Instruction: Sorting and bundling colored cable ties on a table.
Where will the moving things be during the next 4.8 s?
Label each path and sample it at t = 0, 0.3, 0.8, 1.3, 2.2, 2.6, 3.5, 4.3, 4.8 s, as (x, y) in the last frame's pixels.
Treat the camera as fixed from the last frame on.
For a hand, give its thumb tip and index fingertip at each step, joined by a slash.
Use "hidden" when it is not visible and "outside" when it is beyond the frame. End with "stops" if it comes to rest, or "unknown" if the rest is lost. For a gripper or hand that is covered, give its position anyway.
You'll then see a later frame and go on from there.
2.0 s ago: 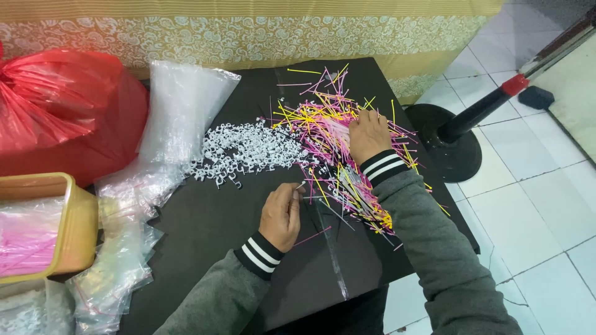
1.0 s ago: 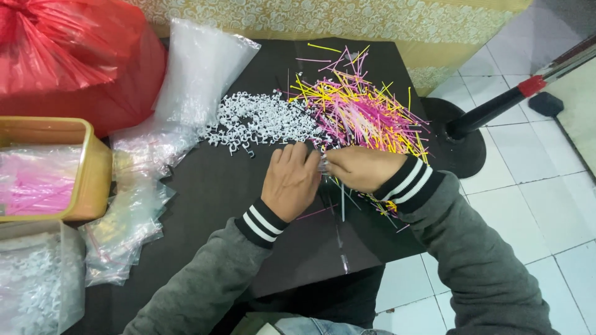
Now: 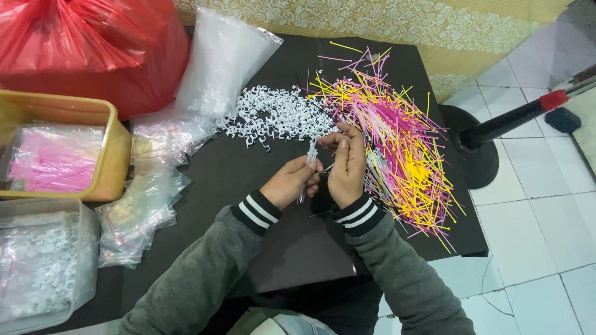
bundle of white cable ties: (310, 160) (308, 162) (310, 177) (305, 173) (302, 172) (298, 156) (311, 175) (275, 149) (287, 158)
left hand: (316, 162)/(323, 172) (314, 163)/(325, 170) (319, 174)/(322, 182) (310, 171)/(317, 179) (308, 168)/(316, 176) (300, 156)/(308, 164) (315, 174)/(319, 187) (280, 139)/(286, 142) (293, 151)/(299, 156)
right hand: (348, 140)/(341, 124) (349, 142)/(346, 122) (321, 152)/(304, 147) (381, 137)/(391, 128) (396, 126)/(398, 125) (400, 128)/(396, 130) (323, 171)/(333, 177) (303, 194)/(301, 168) (349, 171)/(356, 152)

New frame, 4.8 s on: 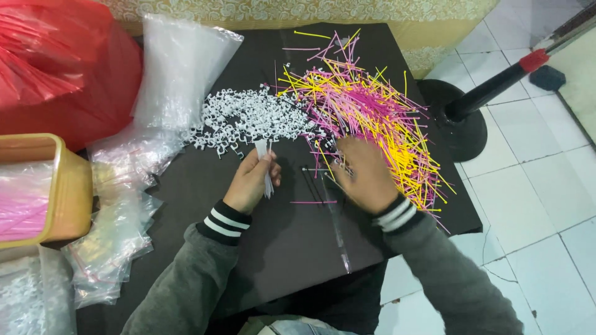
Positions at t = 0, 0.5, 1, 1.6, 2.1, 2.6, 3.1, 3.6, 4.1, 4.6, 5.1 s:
bundle of white cable ties: (264, 163) (264, 162) (263, 161) (264, 161) (284, 171) (290, 163) (282, 171) (281, 174) (280, 174) (281, 172) (285, 181)
left hand: (270, 154)/(277, 158) (269, 155)/(277, 159) (268, 155)/(275, 159) (267, 153)/(277, 158) (291, 168)/(299, 178) (292, 167)/(300, 179) (288, 168)/(296, 176) (287, 169)/(296, 175) (287, 168)/(295, 175) (288, 167)/(295, 174) (293, 175)/(299, 181)
right hand: (331, 166)/(336, 145) (341, 120)/(352, 111) (341, 115)/(345, 110) (357, 116)/(355, 117) (296, 177)/(300, 182) (305, 140)/(296, 135) (324, 137)/(325, 128) (320, 109)/(323, 110) (326, 111)/(326, 113) (342, 85)/(340, 88) (305, 182)/(304, 178)

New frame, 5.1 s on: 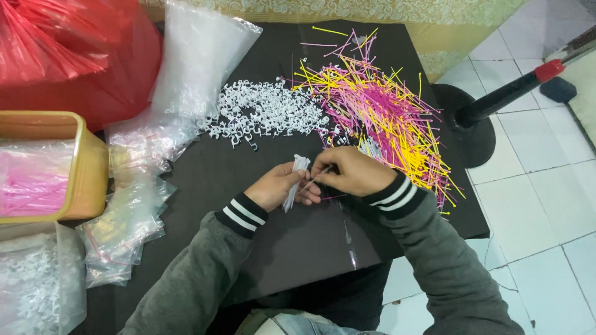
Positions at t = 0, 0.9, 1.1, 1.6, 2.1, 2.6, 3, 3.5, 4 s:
bundle of white cable ties: (296, 177) (295, 176) (295, 176) (295, 176) (296, 176) (296, 174) (298, 177) (310, 184) (304, 181)
left hand: (305, 171)/(311, 179) (303, 170)/(310, 177) (302, 171)/(310, 177) (302, 171)/(310, 178) (303, 169)/(311, 176) (303, 168)/(312, 176) (306, 172)/(313, 179) (317, 182)/(321, 189) (311, 177)/(317, 184)
right hand: (317, 180)/(316, 176) (361, 115)/(364, 112) (354, 115)/(358, 111) (361, 106)/(361, 105) (366, 108)/(364, 103) (365, 107)/(362, 104) (326, 173)/(323, 167) (324, 156)/(312, 142) (360, 130)/(366, 125)

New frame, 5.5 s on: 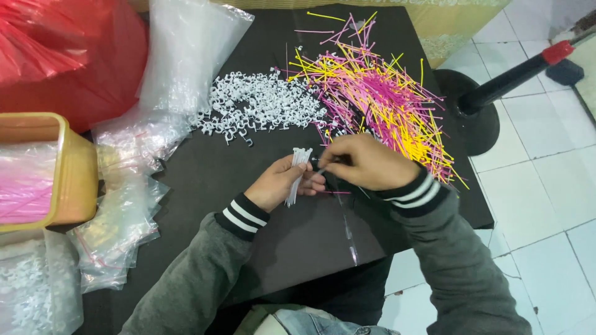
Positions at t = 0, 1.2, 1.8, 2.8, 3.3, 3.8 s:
bundle of white cable ties: (297, 170) (309, 139) (319, 135) (339, 146) (323, 143) (313, 140)
left hand: (305, 163)/(314, 170) (314, 125)/(321, 135) (325, 129)/(333, 135) (351, 147)/(355, 160) (334, 144)/(342, 151) (325, 137)/(332, 145)
right hand: (327, 168)/(322, 166) (357, 141)/(357, 140) (346, 134)/(341, 135) (358, 141)/(353, 136) (367, 134)/(365, 123) (370, 99)/(372, 98)

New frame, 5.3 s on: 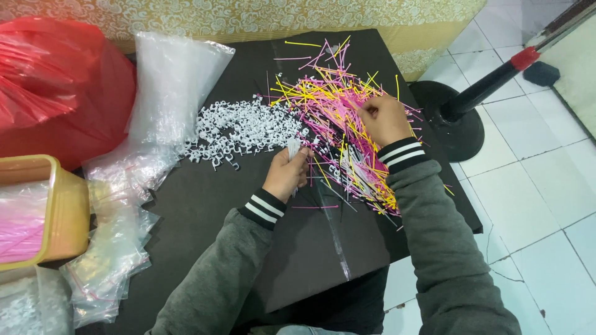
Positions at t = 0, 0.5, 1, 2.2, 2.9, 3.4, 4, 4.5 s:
bundle of white cable ties: (293, 154) (290, 151) (278, 145) (268, 142) (271, 140) (327, 170) (298, 151) (285, 146)
left hand: (306, 151)/(313, 157) (308, 143)/(311, 150) (302, 129)/(301, 130) (292, 129)/(294, 126) (292, 129)/(298, 130) (334, 175)/(335, 177) (305, 150)/(317, 153) (294, 135)/(309, 136)
right hand: (360, 114)/(361, 110) (346, 125)/(343, 123) (324, 148)/(322, 148) (337, 113)/(315, 127) (337, 144)/(332, 137) (344, 161)/(338, 156) (349, 117)/(351, 114) (358, 132)/(356, 129)

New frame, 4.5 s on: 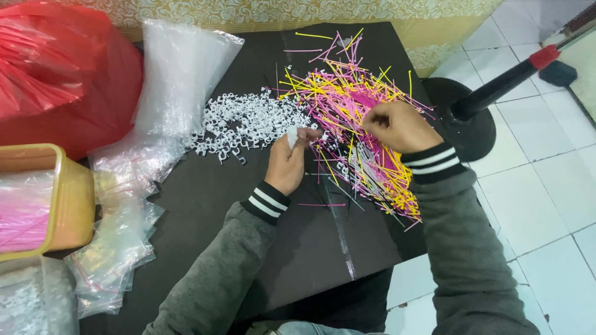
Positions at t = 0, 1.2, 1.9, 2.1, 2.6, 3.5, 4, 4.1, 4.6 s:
left hand: (301, 129)/(317, 131) (312, 134)/(320, 155) (303, 134)/(312, 152) (301, 133)/(310, 150) stops
right hand: (367, 128)/(365, 125) (361, 133)/(358, 124) (343, 121)/(343, 119) (345, 115)/(345, 110) (368, 98)/(363, 89) (341, 133)/(346, 131) (368, 141)/(368, 138) (368, 148)/(370, 146) (343, 143)/(343, 145)

